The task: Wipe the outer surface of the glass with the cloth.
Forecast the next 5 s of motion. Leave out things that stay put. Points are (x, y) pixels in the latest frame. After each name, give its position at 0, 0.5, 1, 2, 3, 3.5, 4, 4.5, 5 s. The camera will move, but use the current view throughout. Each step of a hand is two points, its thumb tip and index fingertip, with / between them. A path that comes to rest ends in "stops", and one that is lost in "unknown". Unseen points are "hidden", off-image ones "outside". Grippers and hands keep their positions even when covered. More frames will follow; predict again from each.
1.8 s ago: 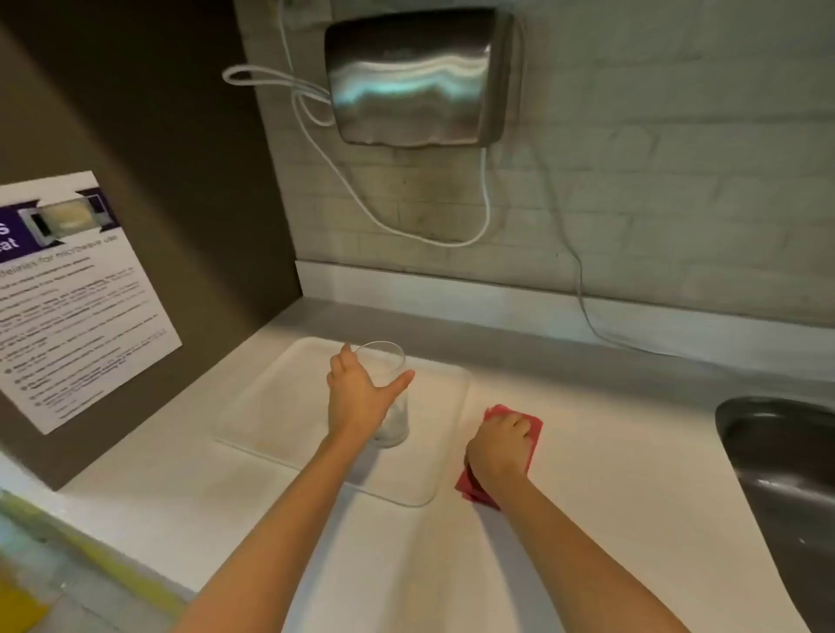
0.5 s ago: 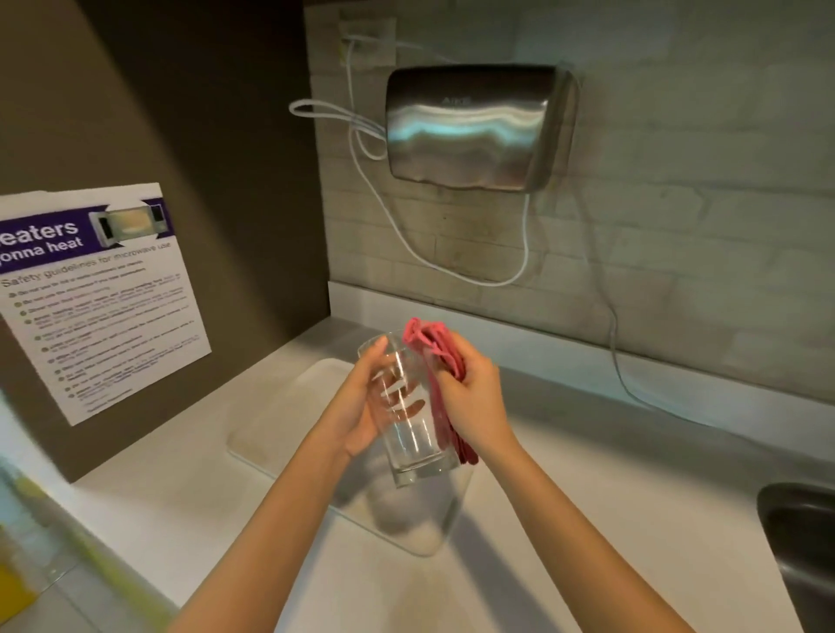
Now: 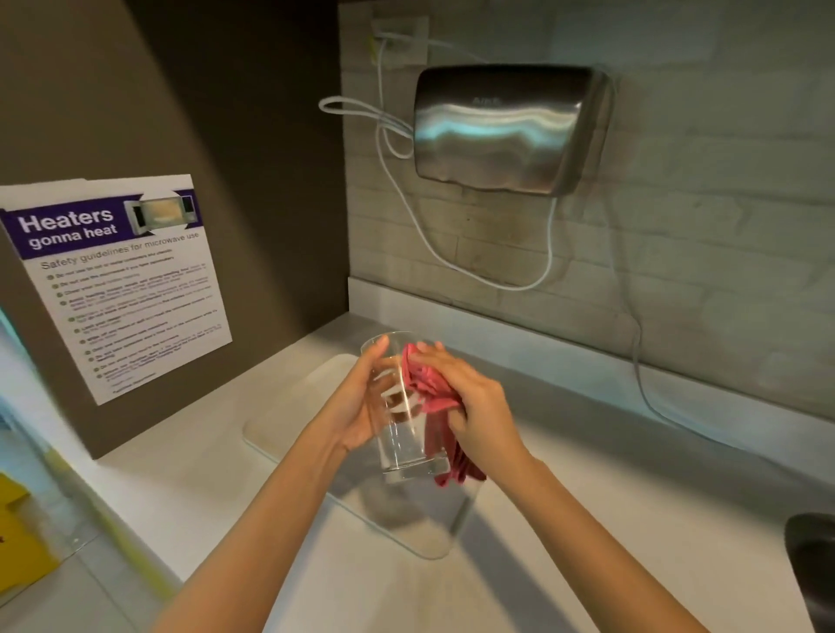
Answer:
clear drinking glass: (404, 407) (393, 403) (380, 409) (391, 439) (420, 406) (402, 389) (416, 406) (418, 414) (419, 413)
red cloth: (438, 407) (416, 381) (409, 435) (421, 493) (423, 525) (451, 468) (443, 379) (434, 395) (428, 397)
left hand: (392, 342)/(418, 366) (381, 339)/(407, 361) (366, 345)/(396, 365) (371, 371)/(406, 389) (389, 353)/(398, 360) (392, 388)/(380, 384) (395, 407)/(406, 391) (401, 406)/(418, 401) (400, 409)/(407, 392)
right hand: (443, 400)/(414, 351) (414, 382)/(390, 340) (416, 445)/(391, 401) (417, 494)/(394, 448) (454, 427)/(417, 428) (448, 433)/(441, 398) (445, 385)/(432, 336) (434, 409)/(414, 360) (425, 396)/(395, 356)

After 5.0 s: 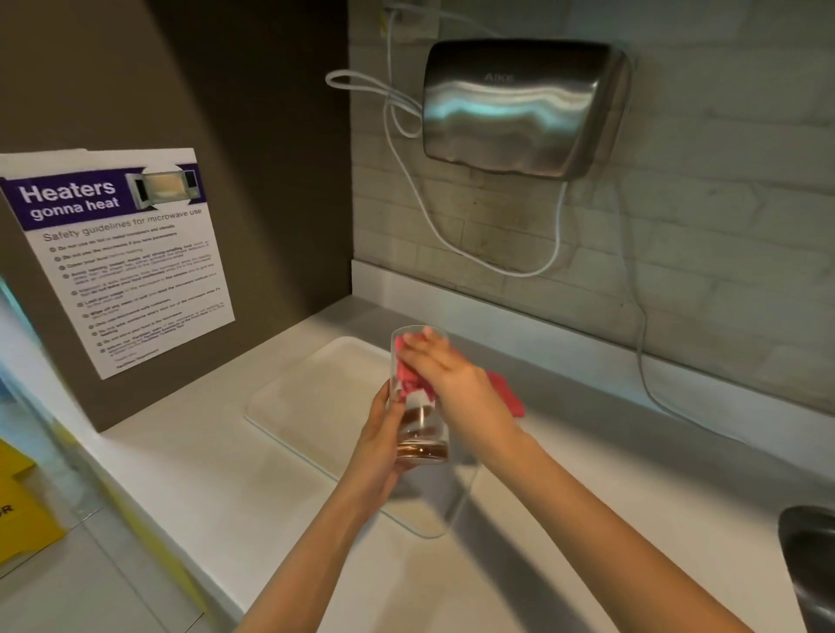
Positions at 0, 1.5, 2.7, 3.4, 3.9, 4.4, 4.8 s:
clear drinking glass: (420, 395) (395, 389) (400, 409) (403, 402) (388, 393) (402, 409) (391, 408)
red cloth: (431, 380) (428, 455) (392, 389) (417, 500) (441, 456) (437, 425) (408, 436)
left hand: (402, 391)/(409, 375) (381, 384)/(401, 383) (418, 438)/(391, 388) (416, 426)/(396, 381) (380, 387)/(380, 382) (384, 396)/(413, 393) (373, 393)/(407, 398)
right hand: (427, 379)/(398, 339) (429, 453)/(406, 403) (402, 395)/(370, 360) (422, 430)/(409, 420) (436, 417)/(428, 389) (435, 415)/(435, 363) (418, 444)/(392, 398)

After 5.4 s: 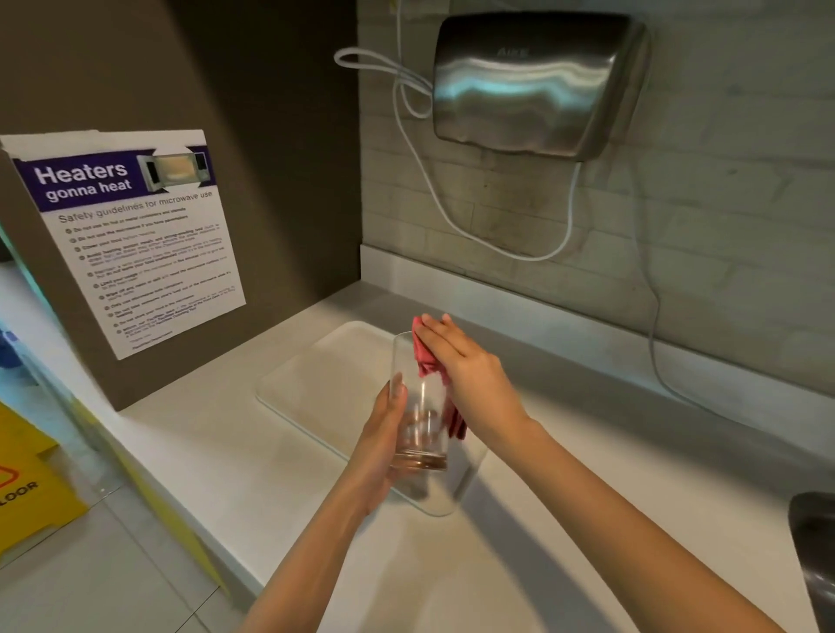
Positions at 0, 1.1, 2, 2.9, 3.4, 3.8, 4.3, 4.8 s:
clear drinking glass: (419, 401) (405, 387) (405, 371) (401, 387) (410, 400) (403, 397) (419, 415) (382, 392)
red cloth: (436, 368) (426, 413) (424, 483) (447, 375) (423, 412) (421, 447) (426, 389) (444, 487)
left hand: (404, 382)/(410, 373) (388, 375)/(422, 376) (373, 357)/(402, 349) (396, 349)/(415, 366) (393, 355)/(435, 371) (391, 359)/(425, 375) (412, 369)/(443, 380) (357, 349)/(400, 357)
right hand: (451, 364)/(421, 314) (434, 425)/(410, 379) (438, 401)/(412, 409) (450, 391)/(441, 334) (436, 417)/(409, 372) (433, 442)/(404, 396) (449, 394)/(416, 340) (448, 452)/(426, 409)

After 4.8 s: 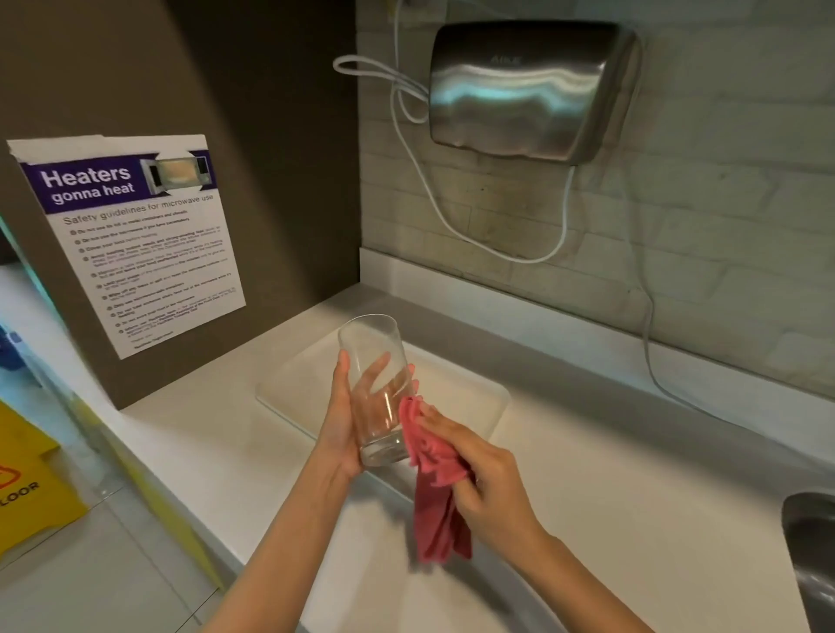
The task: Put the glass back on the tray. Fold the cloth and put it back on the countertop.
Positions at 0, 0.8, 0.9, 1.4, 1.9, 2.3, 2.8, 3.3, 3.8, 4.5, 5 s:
clear drinking glass: (378, 390) (403, 367) (399, 368) (397, 373) (396, 373) (414, 369) (425, 377) (426, 391) (420, 392) stops
red cloth: (437, 482) (431, 391) (425, 406) (444, 429) (472, 459) (474, 446) (526, 441) (538, 455) (526, 458) (509, 448) (532, 464)
left hand: (354, 348)/(397, 356) (372, 358)/(423, 361) (368, 356)/(418, 368) (367, 349)/(420, 357) (362, 331)/(389, 343) (430, 349)/(410, 326) (455, 386)/(414, 336) (452, 404)/(415, 356) (446, 402)/(386, 351) (513, 433)/(525, 413) (516, 491)/(517, 473)
right hand: (441, 448)/(420, 406) (426, 415)/(414, 369) (435, 428)/(422, 383) (453, 413)/(437, 366) (475, 412)/(464, 383) (472, 394)/(457, 387) (530, 388)/(523, 380) (539, 403)/(532, 394) (529, 407)/(523, 394) (522, 398)/(526, 378) (521, 419)/(528, 413)

